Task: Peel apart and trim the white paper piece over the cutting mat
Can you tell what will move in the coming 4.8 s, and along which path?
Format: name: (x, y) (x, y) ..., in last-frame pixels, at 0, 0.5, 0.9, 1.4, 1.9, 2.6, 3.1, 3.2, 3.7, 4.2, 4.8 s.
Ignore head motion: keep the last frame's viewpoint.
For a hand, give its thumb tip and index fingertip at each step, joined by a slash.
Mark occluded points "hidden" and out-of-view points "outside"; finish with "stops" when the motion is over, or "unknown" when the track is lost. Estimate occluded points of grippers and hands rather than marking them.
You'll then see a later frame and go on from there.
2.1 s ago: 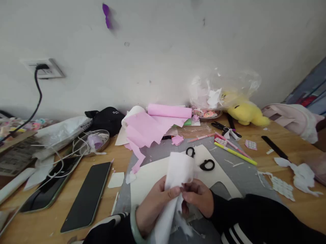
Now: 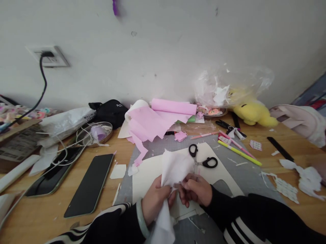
white paper piece: (171, 184) (173, 184) (173, 185) (174, 184) (175, 186) (173, 185) (173, 185) (174, 186) (174, 186) (164, 182) (169, 183)
left hand: (176, 191)/(177, 199) (175, 176)/(180, 184) (177, 176)/(182, 179) (177, 177)/(182, 179) (176, 178)/(182, 178) (175, 178)/(180, 172) (175, 177)/(180, 170) (175, 177)/(180, 171) (175, 177)/(181, 176) (163, 170)/(169, 171) (171, 173)/(175, 170)
right hand: (183, 185)/(183, 188) (174, 191)/(176, 197) (174, 190)/(175, 194) (175, 190)/(172, 195) (176, 190)/(173, 196) (175, 191)/(172, 196) (174, 191)/(177, 200) (174, 195)/(176, 200) (177, 189)/(176, 191) stops

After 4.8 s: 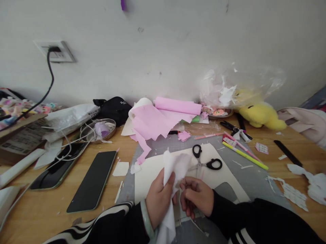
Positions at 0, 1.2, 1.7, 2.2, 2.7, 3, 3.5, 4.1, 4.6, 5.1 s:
white paper piece: (173, 185) (177, 187) (179, 189) (177, 187) (177, 187) (180, 191) (176, 189) (173, 186) (176, 192) (179, 191)
left hand: (176, 174)/(179, 172) (178, 174)/(182, 189) (182, 180)/(188, 188) (178, 175)/(184, 178) (179, 175)/(185, 187) (182, 181)/(191, 201) (179, 176)/(182, 190) (177, 174)/(179, 189) (179, 176)/(183, 196) (183, 179)/(187, 206)
right hand: (181, 194)/(180, 192) (179, 191)/(175, 189) (179, 191)/(176, 193) (178, 192)/(175, 188) (179, 192)/(176, 188) (181, 195)/(175, 199) (180, 191)/(177, 189) (182, 192)/(182, 191) (184, 190)/(182, 187) (182, 192)/(181, 191)

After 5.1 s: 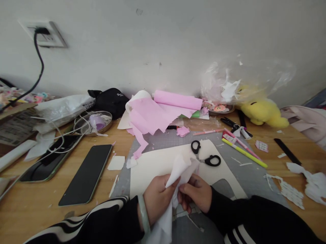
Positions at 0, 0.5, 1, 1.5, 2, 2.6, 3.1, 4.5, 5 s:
left hand: (180, 175)/(183, 202) (178, 172)/(184, 198) (177, 173)/(184, 198) (179, 175)/(184, 205) (182, 178)/(187, 202) (178, 171)/(187, 193) (179, 173)/(182, 197) (177, 171)/(180, 191) (180, 174)/(188, 197)

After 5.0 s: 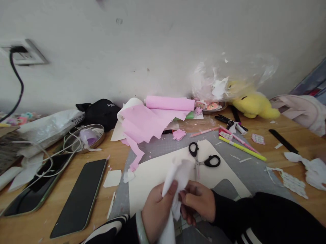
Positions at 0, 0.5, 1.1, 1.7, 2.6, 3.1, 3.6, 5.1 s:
white paper piece: (174, 190) (175, 193) (179, 195) (173, 192) (178, 196) (179, 198) (174, 197) (175, 197)
left hand: (181, 182)/(192, 206) (179, 181)/(190, 206) (183, 186)/(190, 215) (177, 179)/(184, 207) (181, 183)/(191, 213) (181, 184)/(194, 204) (181, 184)/(183, 203) (177, 179)/(192, 210)

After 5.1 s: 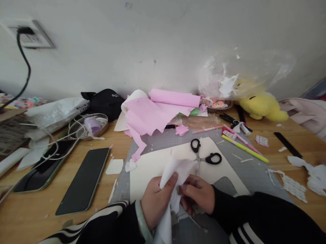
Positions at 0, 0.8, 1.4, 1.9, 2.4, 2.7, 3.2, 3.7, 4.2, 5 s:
white paper piece: (174, 188) (170, 182) (171, 181) (168, 182) (161, 189) (161, 192) (161, 189) (161, 186) (162, 185) (161, 188)
left hand: (178, 171)/(191, 201) (175, 171)/(179, 192) (175, 170)/(174, 191) (174, 169)/(170, 185) (165, 169)/(168, 183) (164, 172)/(168, 176) unknown
right hand: (179, 190)/(179, 192) (177, 189)/(180, 191) (175, 197)/(179, 193) (177, 211)/(172, 206) (183, 203)/(182, 199) (215, 169)/(215, 169) (238, 124)/(235, 121) (233, 132)/(232, 128) (233, 136)/(233, 130) (229, 137)/(223, 139)

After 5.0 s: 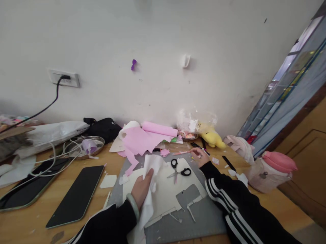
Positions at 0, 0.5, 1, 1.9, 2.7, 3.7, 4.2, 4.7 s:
white paper piece: (152, 184) (157, 183) (158, 184) (159, 187) (159, 187) (151, 186) stops
left hand: (154, 169)/(156, 175) (159, 172)/(159, 182) (161, 173)/(159, 183) (162, 176)/(162, 185) (161, 176)/(162, 185) unknown
right hand: (191, 152)/(189, 154) (159, 180)/(164, 191) (162, 189)/(166, 192) (162, 190)/(163, 193) (162, 190)/(161, 192) (161, 192)/(164, 200) stops

